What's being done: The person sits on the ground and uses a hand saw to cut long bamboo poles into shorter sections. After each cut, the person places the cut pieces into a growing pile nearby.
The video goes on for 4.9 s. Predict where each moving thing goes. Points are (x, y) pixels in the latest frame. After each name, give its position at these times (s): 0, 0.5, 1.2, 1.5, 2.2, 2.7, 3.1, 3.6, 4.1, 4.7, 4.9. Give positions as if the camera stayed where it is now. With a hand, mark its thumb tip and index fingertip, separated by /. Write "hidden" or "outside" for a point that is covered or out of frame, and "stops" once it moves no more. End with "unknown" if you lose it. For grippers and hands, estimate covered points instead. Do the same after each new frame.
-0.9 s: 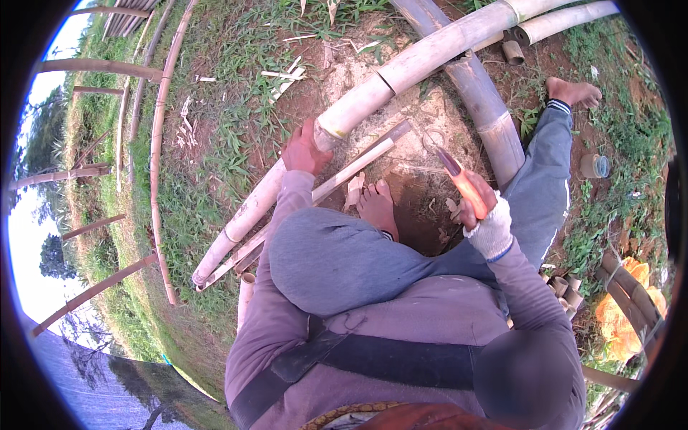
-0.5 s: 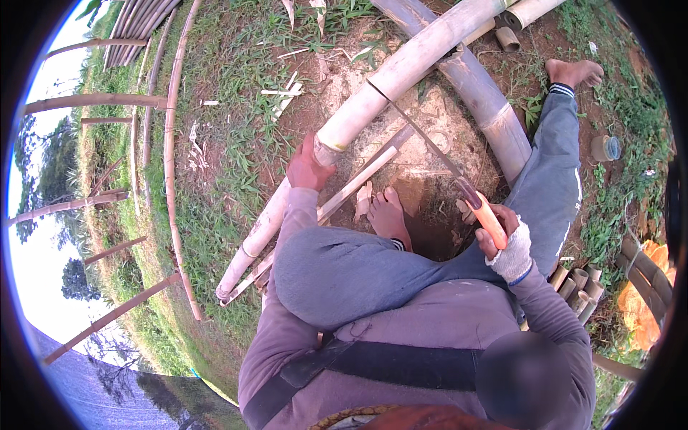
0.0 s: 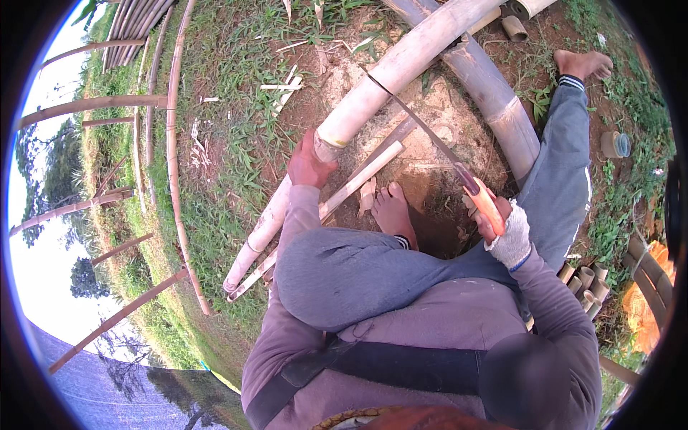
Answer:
hand saw with orange handle: (449, 158) (454, 153) (428, 136) stops
short pale bamboo section: (283, 199) (280, 189) (298, 255) (272, 311) (269, 346) (296, 344) (269, 372) (266, 380) (272, 378) hidden hidden
long pale bamboo pole: (451, 21) (466, 16) (458, 54) stops
left hand: (333, 161)/(311, 129) (332, 155)/(310, 124) (297, 222)/(259, 228) (277, 232)/(289, 221) (262, 343)/(279, 341) (294, 339)/(306, 362) (283, 296)/(270, 296) (309, 297)/(283, 286) (310, 311)/(284, 300) (300, 246)/(286, 232) (279, 177)/(268, 155)
right hand: (470, 208)/(476, 200) (474, 207)/(479, 201) (420, 117)/(418, 120) (441, 121)/(430, 110) (284, 198)/(298, 188) (463, 92)/(459, 83) (473, 136)/(458, 118) (476, 139)/(480, 130) (473, 148)/(475, 138) (483, 141)/(489, 128) (543, 132)/(553, 119)

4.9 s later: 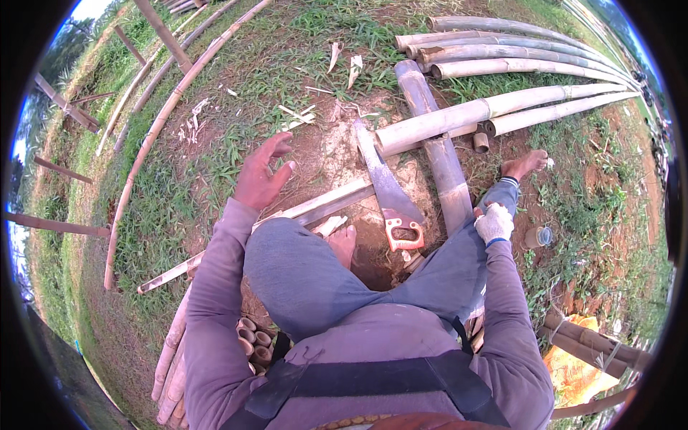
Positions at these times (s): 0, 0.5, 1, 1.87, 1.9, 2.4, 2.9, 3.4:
long pale bamboo pole: (486, 109) (492, 105) (469, 109) (402, 129) (405, 130) (360, 140) (334, 160) (334, 160)
split bamboo strip: (290, 215) (290, 215) (290, 215) (290, 215) (290, 215) (290, 215) (265, 244) (268, 255)
left hand: (290, 162)/(291, 143) (397, 153)/(392, 115) (348, 172)/(350, 137) (298, 185)/(287, 151) (319, 185)/(310, 146) (289, 187)/(291, 153) (294, 231)/(285, 211) (301, 240)/(298, 229)
right hand: (476, 212)/(486, 205) (475, 215)/(485, 210) (476, 213)/(484, 211) (481, 222)/(489, 215) (481, 222)/(490, 215) (484, 221)/(492, 213) (416, 203)/(415, 188) (372, 209)/(365, 193)

